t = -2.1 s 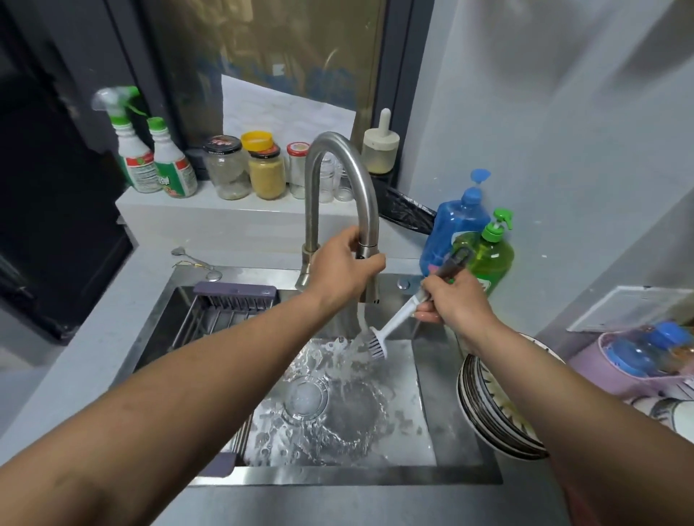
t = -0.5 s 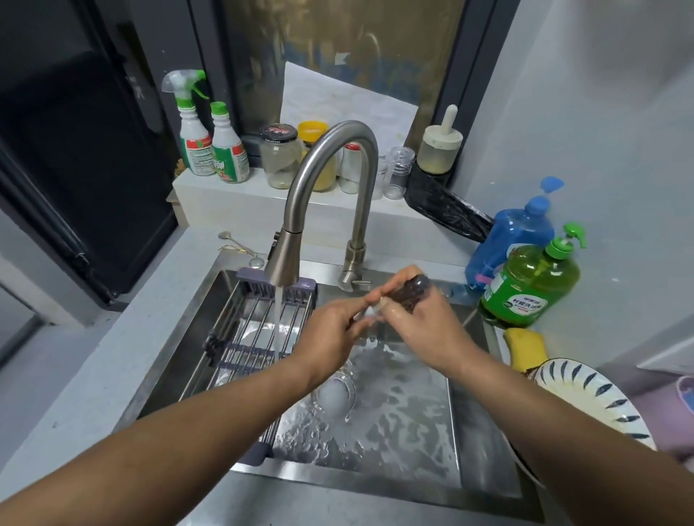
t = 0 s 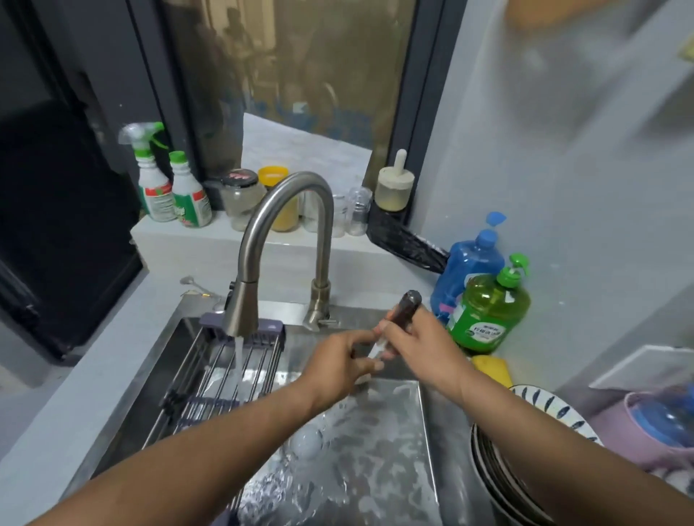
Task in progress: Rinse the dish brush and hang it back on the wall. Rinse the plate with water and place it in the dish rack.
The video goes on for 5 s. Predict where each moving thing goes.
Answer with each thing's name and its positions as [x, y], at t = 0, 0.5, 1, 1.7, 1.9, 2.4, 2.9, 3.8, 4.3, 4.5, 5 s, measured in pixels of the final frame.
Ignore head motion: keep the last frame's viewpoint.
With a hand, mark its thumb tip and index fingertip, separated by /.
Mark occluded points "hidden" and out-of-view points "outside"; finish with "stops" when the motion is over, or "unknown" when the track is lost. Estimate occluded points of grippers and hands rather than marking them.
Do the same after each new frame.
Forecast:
white dish brush with grey handle: [381, 344] [533, 181] outside outside outside outside outside hidden hidden hidden hidden
steel gooseneck faucet spout: [273, 204] [273, 204] [273, 204] [273, 204] [273, 204] [273, 204] [273, 204] [273, 204] [273, 202] [311, 222] [362, 221]
white plate with blue-striped rim: [545, 423] [545, 423] [545, 423] [545, 423] [545, 423] [545, 423] [555, 449] [376, 401] [344, 396] [345, 394] [359, 389]
left hand: [383, 364]/[385, 338] [568, 166]/[576, 171] outside outside outside [519, 368]/[498, 368] [502, 409]/[496, 414] [303, 353]/[299, 364] [230, 284]/[241, 273] [274, 298]/[292, 288] [316, 341]/[299, 335]
right hand: [377, 321]/[383, 325] [644, 141]/[610, 80] outside outside outside [569, 384]/[566, 388] [586, 436]/[603, 428] [410, 374]/[408, 390] [383, 368]/[381, 385] [383, 369]/[382, 385] [397, 376]/[394, 388]

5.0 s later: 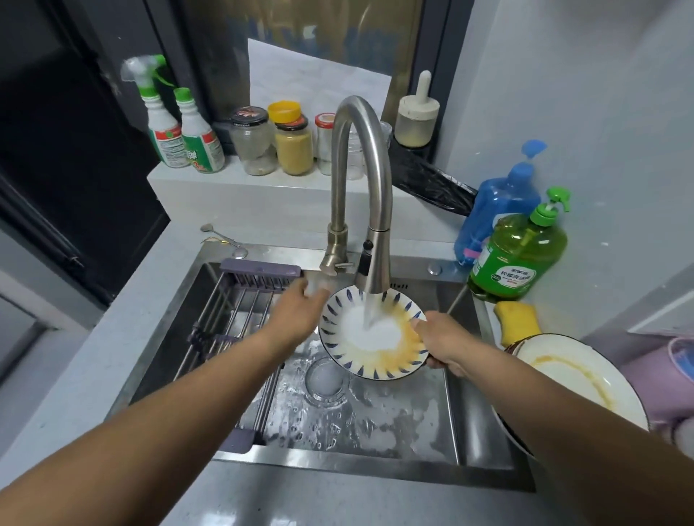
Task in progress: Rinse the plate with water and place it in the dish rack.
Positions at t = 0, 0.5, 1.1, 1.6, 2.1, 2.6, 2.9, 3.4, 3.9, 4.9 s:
white plate with blue-striped rim: [374, 332] [366, 335] [365, 334] [357, 333] [355, 346] [344, 337] [351, 338] [358, 331] [355, 335] [357, 316]
left hand: [329, 283]/[312, 278] [326, 334]/[335, 331] [339, 348]/[342, 321] [356, 359]/[359, 335] [357, 339]/[360, 328] [319, 333]/[330, 335] [323, 320]/[317, 316] [327, 291]/[349, 320] [360, 345]/[356, 323] [355, 316]/[346, 315]
right hand: [413, 320]/[410, 332] [412, 319]/[410, 327] [409, 318]/[400, 326] [374, 292]/[373, 308] [333, 287]/[339, 294] [370, 309]/[368, 321] [372, 303]/[372, 319] [385, 290]/[381, 316] [377, 299]/[370, 323] [372, 304]/[369, 309]

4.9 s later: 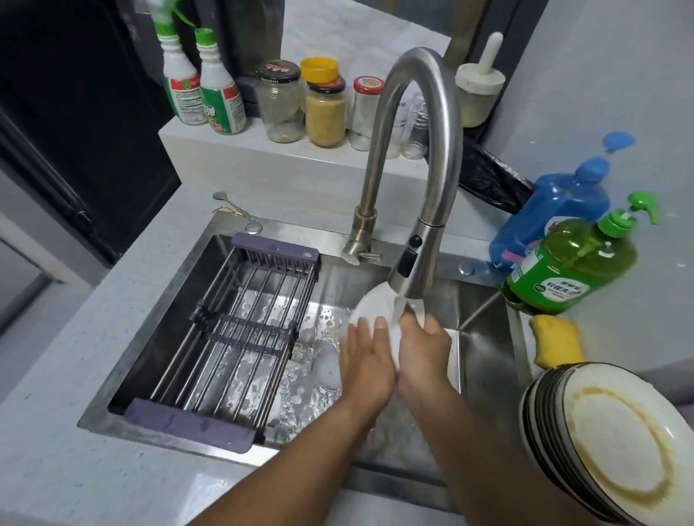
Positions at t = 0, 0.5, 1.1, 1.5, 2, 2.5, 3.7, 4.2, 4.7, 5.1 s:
white plate with blue-striped rim: [385, 320] [364, 347] [362, 336] [382, 353] [374, 349] [331, 354] [271, 256] [263, 254] stops
left hand: [379, 317]/[366, 312] [322, 316]/[352, 327] [309, 300]/[342, 310] [338, 334]/[356, 339] [323, 355]/[344, 334] [285, 326]/[304, 344] [222, 224]/[257, 262] [275, 267]/[281, 280] [396, 362]/[411, 352] [556, 374]/[541, 389]
right hand: [399, 305]/[395, 310] [361, 372]/[358, 354] [403, 363]/[396, 340] [429, 355]/[414, 344] [425, 342]/[416, 323] [362, 384]/[377, 361] [279, 244]/[298, 249] [318, 309]/[311, 318] [459, 363]/[445, 367] [565, 362]/[561, 362]

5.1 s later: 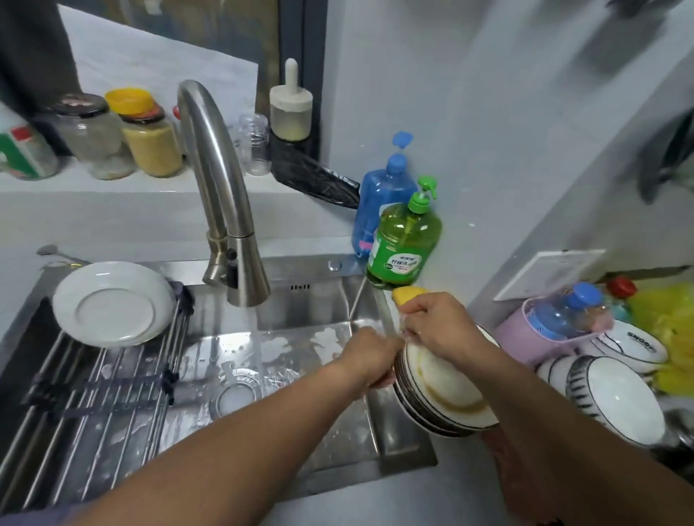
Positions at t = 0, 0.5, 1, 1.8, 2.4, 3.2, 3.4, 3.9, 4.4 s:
white ribbed plate with dark rim: [451, 380] [461, 371] [393, 341] [260, 344] [257, 360] [262, 379] [248, 375] [249, 359] [253, 370]
left hand: [401, 334]/[393, 350] [411, 334]/[404, 336] [343, 345]/[336, 347] [215, 368]/[199, 372] [185, 400]/[209, 343] [264, 377]/[265, 357] [238, 354]/[253, 344] [198, 357]/[221, 354] [249, 398]/[250, 349]
right hand: [407, 322]/[402, 323] [444, 312]/[438, 319] [397, 292]/[391, 291] [313, 332]/[308, 338] [317, 358]/[297, 357] [236, 306]/[243, 323] [218, 317]/[216, 339] [285, 324]/[275, 338] [260, 308]/[261, 327]

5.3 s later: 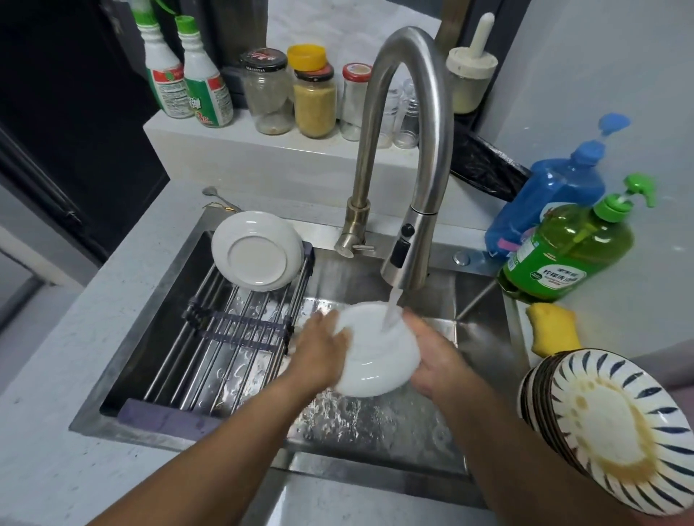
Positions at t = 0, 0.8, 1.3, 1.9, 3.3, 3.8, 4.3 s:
white ribbed plate with dark rim: [372, 348] [387, 328] [356, 333] [371, 330] [366, 340] [305, 331] [251, 261]
left hand: [347, 322]/[343, 309] [366, 307]/[370, 336] [331, 306]/[350, 331] [316, 305]/[352, 331] [323, 343]/[335, 338] [236, 294]/[277, 325] [203, 232]/[237, 280]
right hand: [386, 307]/[381, 323] [405, 300]/[402, 308] [333, 366]/[321, 348] [336, 370]/[317, 345] [422, 317]/[403, 319] [338, 354]/[355, 334] [267, 254]/[285, 262]

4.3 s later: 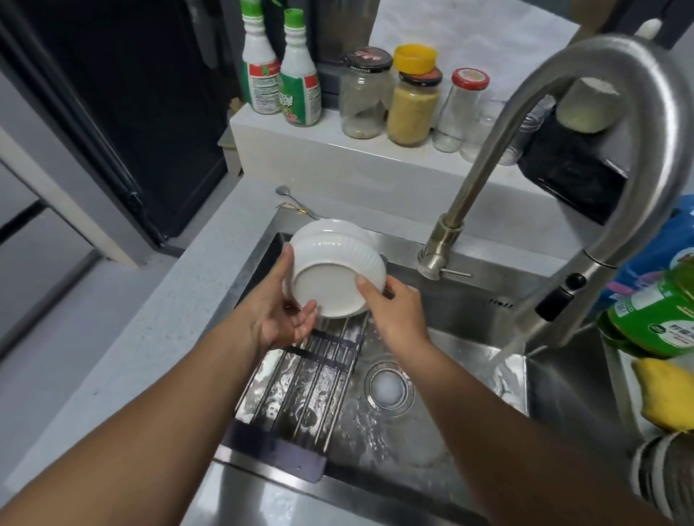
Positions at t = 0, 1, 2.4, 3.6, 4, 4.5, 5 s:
white plate with blue-striped rim: hidden hidden outside [498, 393] [486, 364] [480, 380] [498, 393]
left hand: [293, 241]/[313, 292] [294, 241]/[315, 278] outside/[680, 447] [444, 394]/[448, 361] [437, 393]/[437, 355] [424, 383]/[423, 345] [460, 420]/[478, 414]
right hand: [358, 271]/[366, 279] [380, 283]/[383, 284] outside [549, 398]/[547, 404] [537, 377]/[538, 375] [526, 405]/[511, 391] [543, 359]/[532, 386]

